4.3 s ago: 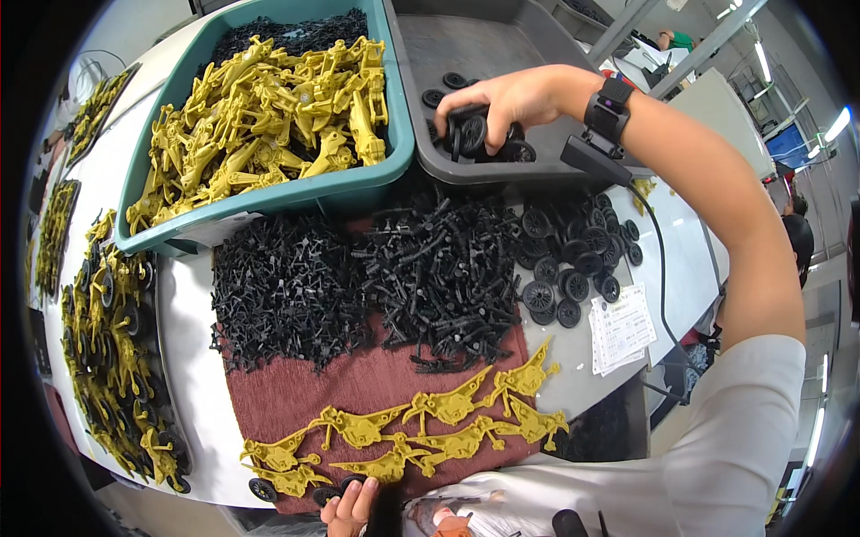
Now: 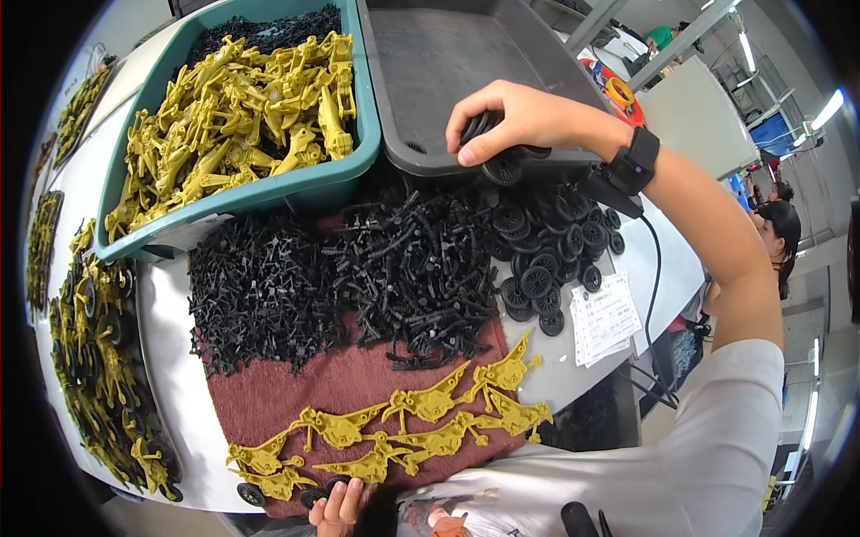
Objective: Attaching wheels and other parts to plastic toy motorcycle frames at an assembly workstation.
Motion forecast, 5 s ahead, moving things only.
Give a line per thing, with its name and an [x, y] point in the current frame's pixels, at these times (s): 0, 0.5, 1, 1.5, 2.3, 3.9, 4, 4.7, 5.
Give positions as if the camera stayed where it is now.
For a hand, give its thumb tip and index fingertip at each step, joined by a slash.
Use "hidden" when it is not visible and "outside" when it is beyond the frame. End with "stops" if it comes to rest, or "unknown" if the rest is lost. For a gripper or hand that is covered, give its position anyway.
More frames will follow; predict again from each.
handful of black wheels: [497, 145] [568, 132] [555, 216] [555, 216] hidden hidden hidden hidden hidden
small bunch of black wheels: hidden hidden hidden [498, 161] [439, 128] hidden hidden [512, 151] [510, 159]
right hand: [466, 166]/[463, 158] [538, 148]/[536, 134] [574, 177]/[562, 161] [550, 169]/[534, 158] [433, 168]/[391, 115] [510, 156]/[512, 160] [512, 155]/[514, 158] [506, 168]/[503, 163] [505, 181]/[500, 175]

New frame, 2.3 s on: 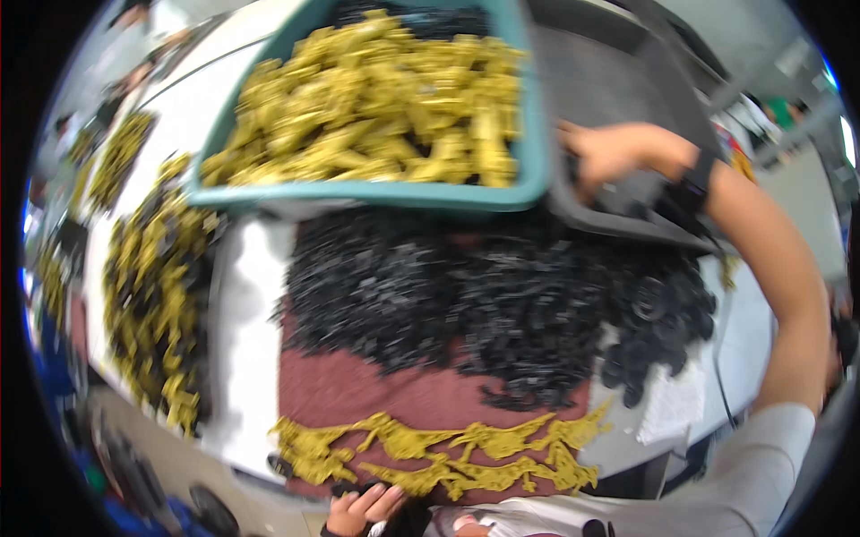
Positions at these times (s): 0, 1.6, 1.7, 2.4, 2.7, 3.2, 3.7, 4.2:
small bunch of black wheels: [578, 168] hidden hidden [641, 211] [637, 220] [641, 223] [604, 215] [673, 183]
white tray with yellow-taped rim: hidden [219, 48] [219, 48] [219, 48] [219, 48] [230, 41] [201, 59] [217, 64]
flat tray of yellow and black frames: [121, 158] [93, 175] [94, 173] [112, 146] stops
left hand: [381, 490]/[392, 478] [112, 153]/[117, 154] [113, 152]/[118, 156] [169, 116]/[166, 127] [211, 86]/[209, 85] [215, 82]/[222, 67] [190, 100]/[188, 89] [184, 112]/[198, 83]
right hand: [567, 209]/[534, 140] [638, 216]/[637, 219] [640, 215]/[639, 217] [633, 228]/[630, 220] [629, 242]/[625, 233] [635, 243]/[627, 235] [598, 242]/[601, 227] [661, 208]/[664, 196]

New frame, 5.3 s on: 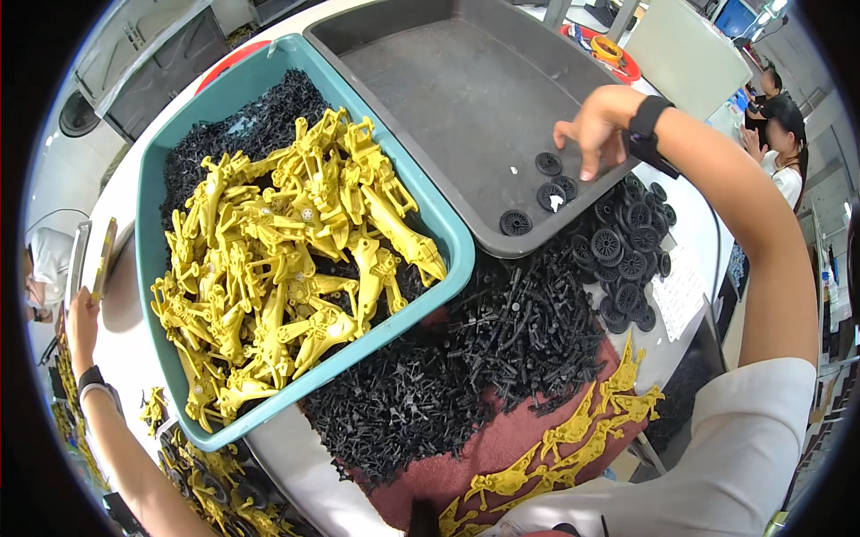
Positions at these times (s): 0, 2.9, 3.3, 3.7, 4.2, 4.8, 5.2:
small bunch of black wheels: [554, 183] [497, 188] hidden hidden hidden hidden hidden
white tray with yellow-taped rim: [103, 262] hidden hidden hidden [365, 278] [400, 333] [458, 284]
metal tray heaped with wheeled yellow frames: [215, 490] [215, 490] [215, 490] [215, 490] [237, 506] [201, 516] [149, 476]
right hand: [595, 174]/[568, 145] [536, 206]/[498, 198] [483, 131]/[448, 130] [161, 506]/[154, 424] [769, 256]/[665, 126] [749, 373]/[679, 246] [755, 319]/[700, 241]

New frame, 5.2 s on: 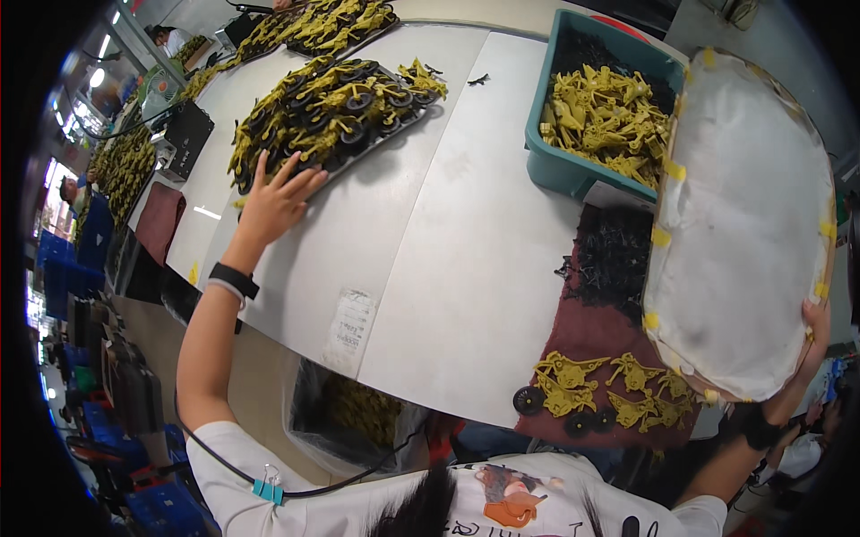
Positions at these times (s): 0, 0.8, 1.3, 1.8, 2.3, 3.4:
white tray with yellow-taped rim: [742, 226] [776, 309] [674, 315] [385, 288] [373, 268] [596, 416]
metal tray heaped with wheeled yellow frames: [322, 121] [294, 96] stops
left hand: [304, 203]/[326, 171] [280, 173]/[267, 169] [448, 328]/[487, 298] [279, 298]/[297, 275] [298, 232]/[304, 215] [623, 363]/[650, 341]
right hand: [814, 301]/[804, 280] [813, 395]/[807, 381] [746, 395]/[740, 367] [643, 443]/[637, 405] [664, 438]/[654, 428] [784, 263]/[771, 283]

